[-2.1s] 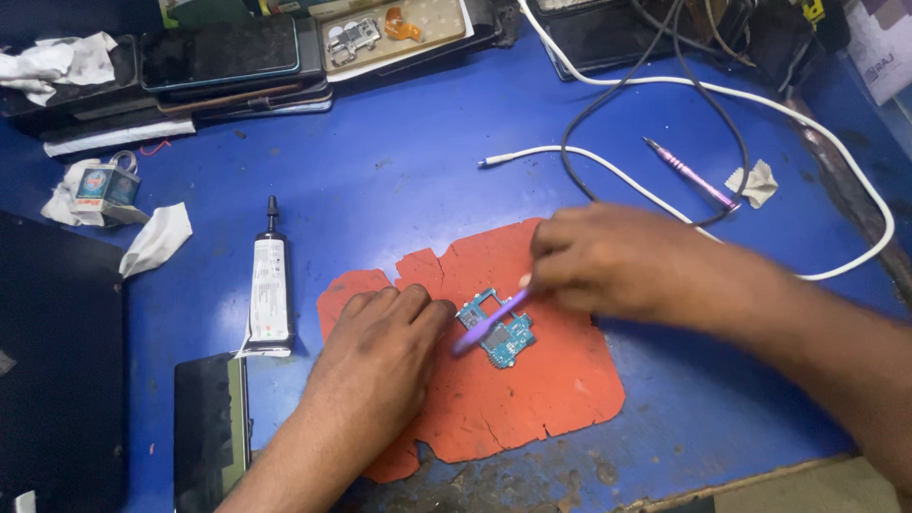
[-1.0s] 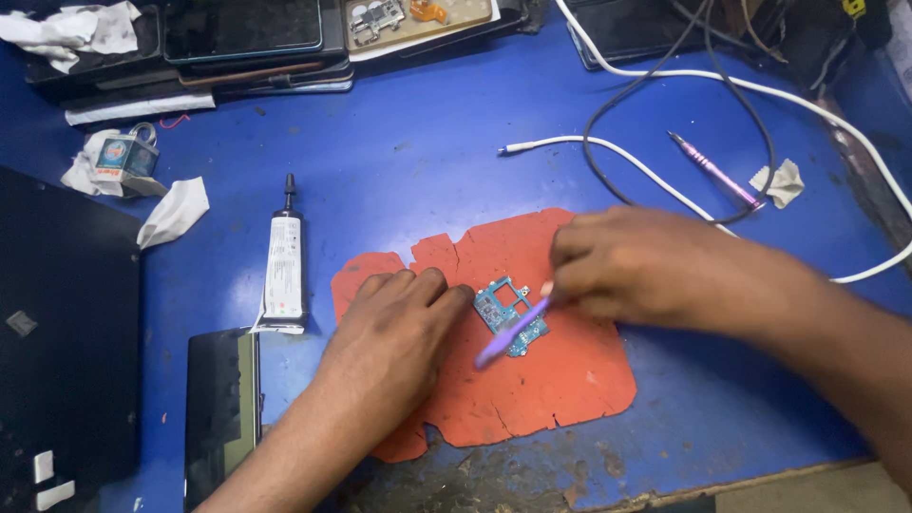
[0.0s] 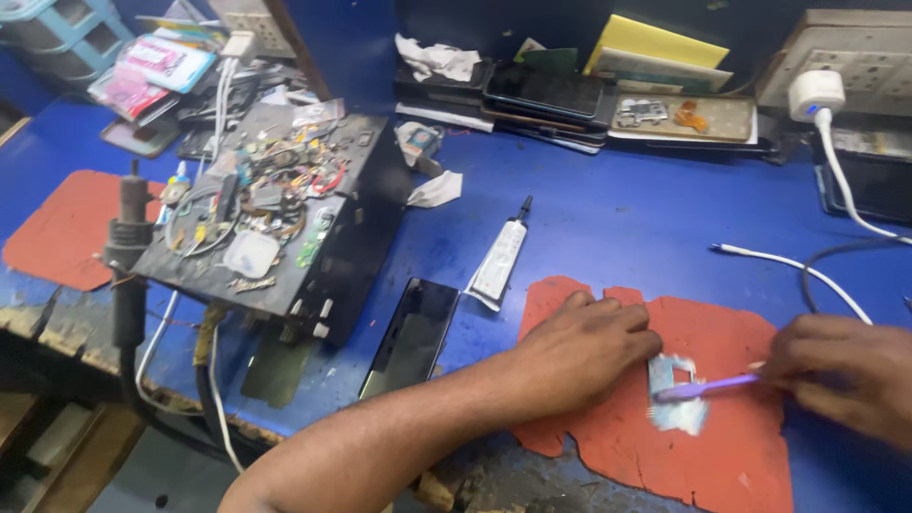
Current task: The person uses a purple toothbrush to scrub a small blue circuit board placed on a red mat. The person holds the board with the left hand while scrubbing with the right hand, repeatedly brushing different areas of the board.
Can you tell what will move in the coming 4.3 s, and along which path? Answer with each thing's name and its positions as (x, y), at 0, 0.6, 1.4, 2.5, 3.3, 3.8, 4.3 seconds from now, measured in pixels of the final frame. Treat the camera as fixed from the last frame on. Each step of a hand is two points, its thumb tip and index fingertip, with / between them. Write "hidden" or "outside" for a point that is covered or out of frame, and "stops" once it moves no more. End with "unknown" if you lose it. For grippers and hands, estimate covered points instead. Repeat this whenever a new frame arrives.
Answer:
purple toothbrush: (720, 385) (701, 381) (693, 384) (719, 362) (692, 379) (693, 379) (721, 378)
right hand: (788, 393)/(755, 373) (754, 370)/(741, 365) (768, 383)/(738, 367) (773, 364)/(751, 357) (765, 396)/(735, 377) (781, 396)/(741, 382) (801, 399)/(764, 380)

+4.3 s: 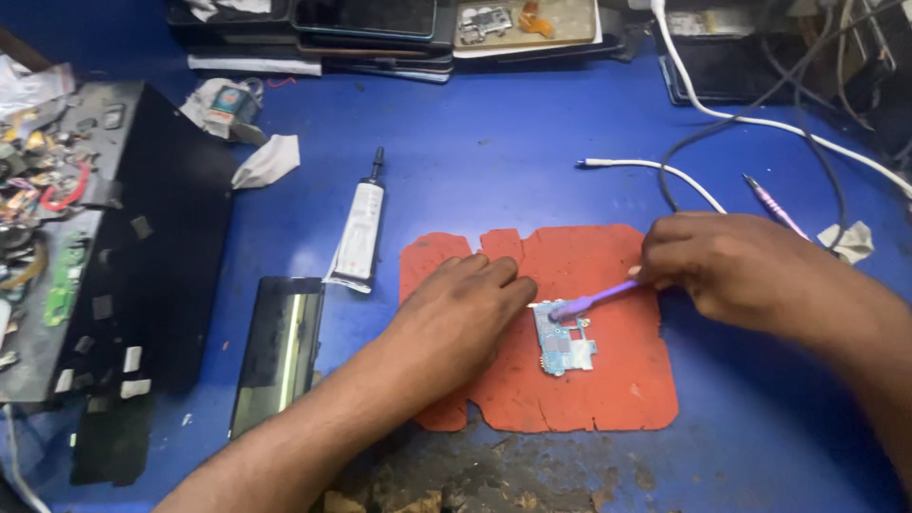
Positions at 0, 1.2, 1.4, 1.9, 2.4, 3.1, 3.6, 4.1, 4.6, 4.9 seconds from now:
purple toothbrush: (604, 294) (606, 291) (589, 304) (583, 305) (607, 297) (576, 334) (620, 279) (619, 275) (586, 349) (580, 348)
right hand: (673, 295)/(640, 286) (651, 285)/(637, 285) (659, 299)/(627, 294) (647, 300)/(625, 291) (677, 294)/(617, 291) (671, 328)/(614, 316) (660, 271)/(641, 265) (639, 246)/(630, 230) (611, 299)/(624, 277) (620, 304)/(636, 285)

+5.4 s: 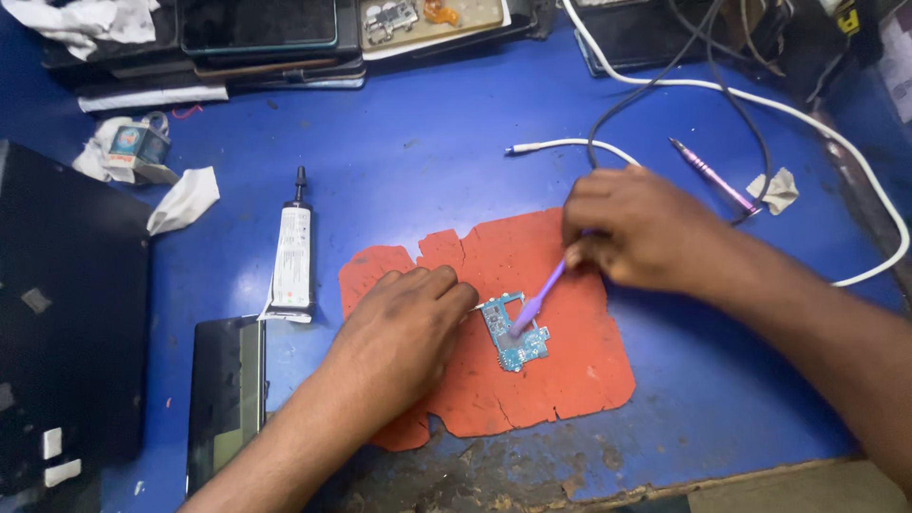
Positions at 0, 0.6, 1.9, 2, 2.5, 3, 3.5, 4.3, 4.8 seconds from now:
purple toothbrush: (544, 292) (554, 281) (560, 272) (548, 289) (555, 261) (550, 274) (541, 275) (565, 259) (565, 285)
small blue circuit board: (513, 332) (521, 339) (524, 345) (523, 343) (528, 325) (534, 317) stops
left hand: (445, 329)/(461, 316) (464, 319)/(480, 302) (466, 326)/(479, 312) (472, 326)/(480, 312) (475, 319)/(474, 306) (474, 317)/(470, 305) (449, 329)/(465, 309) (447, 324)/(453, 311) (454, 325)/(461, 306)
right hand: (561, 281)/(573, 261) (565, 269)/(569, 254) (571, 256)/(573, 241) (574, 261)/(575, 247) (571, 254)/(570, 241) (576, 258)/(581, 246) (572, 271)/(578, 243) (590, 261)/(596, 230) (616, 266)/(620, 240)

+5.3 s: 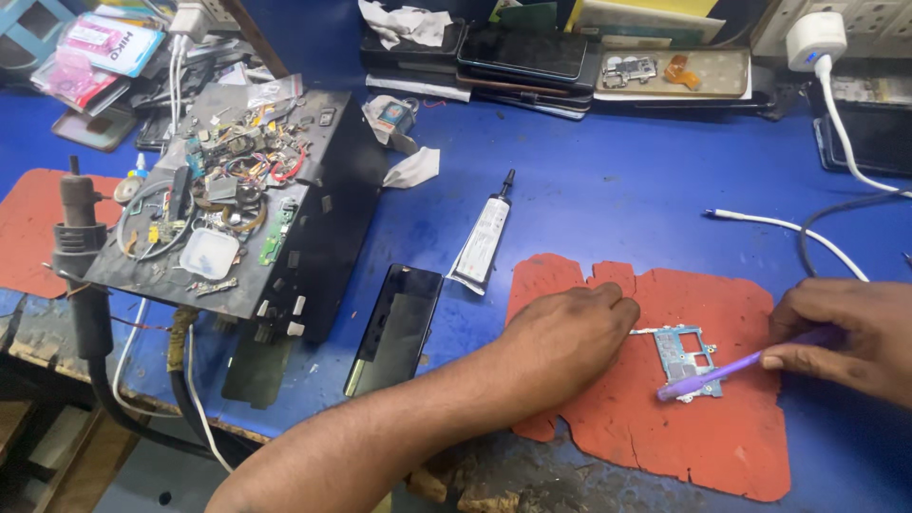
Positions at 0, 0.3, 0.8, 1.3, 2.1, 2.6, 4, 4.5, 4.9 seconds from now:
purple toothbrush: (724, 372) (712, 376) (733, 370) (694, 372) (696, 361) (713, 344) (685, 390) (726, 385) (695, 392)
small blue circuit board: (687, 362) (672, 367) stops
left hand: (606, 337)/(612, 327) (590, 331)/(602, 321) (599, 335)/(591, 324) (600, 341)/(603, 323) (600, 340)/(607, 321) (599, 342)/(599, 325) (598, 342)/(609, 325) (596, 338)/(594, 326) (597, 339)/(590, 327)
right hand: (763, 359)/(778, 344) (765, 372)/(772, 346) (744, 380)/(772, 353) (743, 379)/(778, 362) (748, 369)/(777, 358) (735, 364)/(763, 348) (757, 395)/(782, 376) (765, 404)/(801, 381) (762, 406)/(788, 382)

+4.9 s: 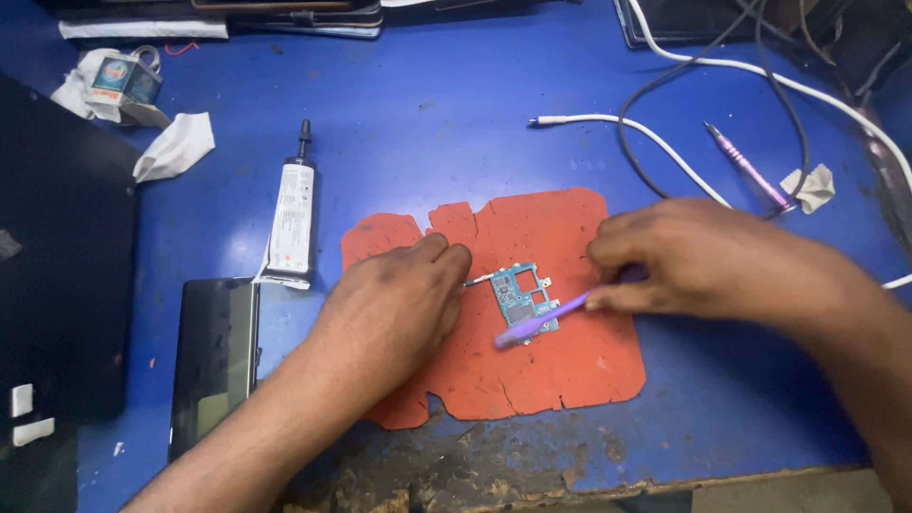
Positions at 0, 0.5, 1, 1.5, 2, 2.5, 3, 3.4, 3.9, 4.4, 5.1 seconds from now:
purple toothbrush: (556, 313) (582, 279) (560, 275) (563, 266) (569, 266) (545, 279) (578, 263) (560, 272) (592, 254) (573, 278) (584, 300)
left hand: (451, 294)/(440, 284) (453, 299)/(454, 276) (460, 293)/(458, 274) (462, 293)/(458, 276) (457, 296)/(455, 276) (457, 294)/(456, 274) (456, 290)/(456, 273) (459, 290)/(457, 273) (454, 288)/(460, 273) (456, 286)/(466, 269) (451, 296)/(445, 282)
right hand: (612, 310)/(630, 278) (608, 292)/(626, 262) (607, 270)/(623, 253) (600, 268)/(625, 250) (596, 273)/(626, 258) (592, 274)/(609, 251) (602, 270)/(620, 255) (604, 264)/(620, 249) (617, 260)/(638, 251) (604, 267)/(619, 252) (606, 314)/(608, 290)

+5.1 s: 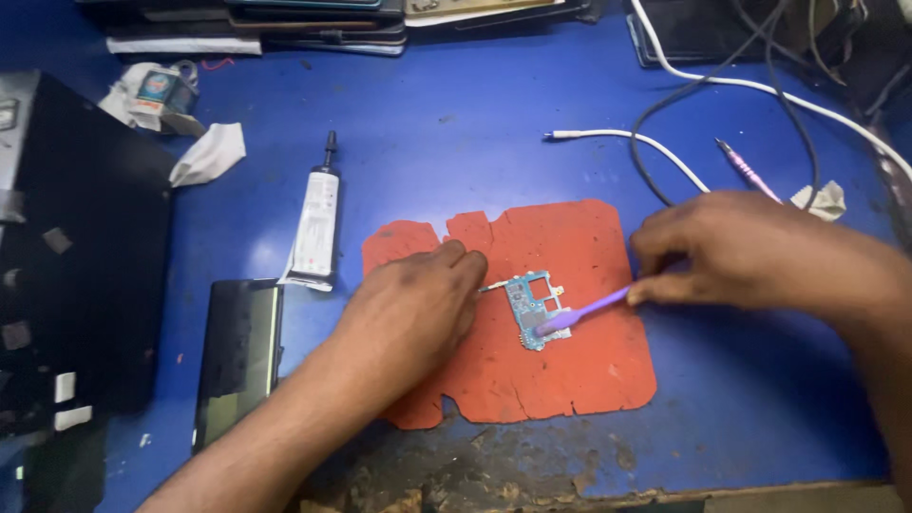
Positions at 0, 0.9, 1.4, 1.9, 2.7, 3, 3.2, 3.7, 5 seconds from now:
purple toothbrush: (593, 306) (575, 306) (543, 297) (568, 262) (547, 292) (558, 304) (562, 299) (590, 308) (570, 285)
right hand: (615, 321)/(617, 297) (602, 312)/(626, 289) (586, 296)/(613, 267) (595, 277)/(616, 257) (597, 294)/(621, 270) (607, 306)/(630, 278) (605, 306)/(627, 274) (621, 315)/(636, 290) (602, 298)/(616, 271)

